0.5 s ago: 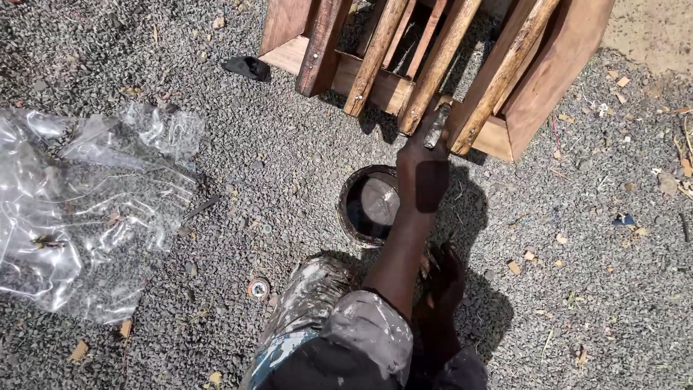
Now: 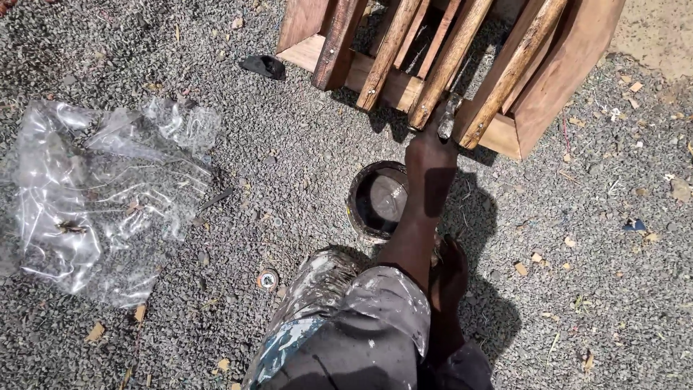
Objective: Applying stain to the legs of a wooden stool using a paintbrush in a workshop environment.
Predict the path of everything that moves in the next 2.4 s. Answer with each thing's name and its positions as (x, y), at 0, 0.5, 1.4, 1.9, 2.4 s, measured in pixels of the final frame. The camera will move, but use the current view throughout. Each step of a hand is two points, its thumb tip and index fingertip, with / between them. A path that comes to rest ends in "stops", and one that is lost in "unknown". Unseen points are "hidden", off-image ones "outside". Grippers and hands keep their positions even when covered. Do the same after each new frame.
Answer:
small paint-crusted paintbrush: (447, 118) (452, 111) (459, 113) (441, 136) (439, 157)
left hand: (448, 141)/(439, 120) (442, 130)/(441, 154) (457, 141)/(446, 122) (421, 165)/(436, 162) (439, 170)/(434, 178)
right hand: (448, 247)/(447, 238) (447, 260)/(452, 246) (459, 110)/(466, 95) (428, 158)/(438, 141) (421, 163)/(439, 147)

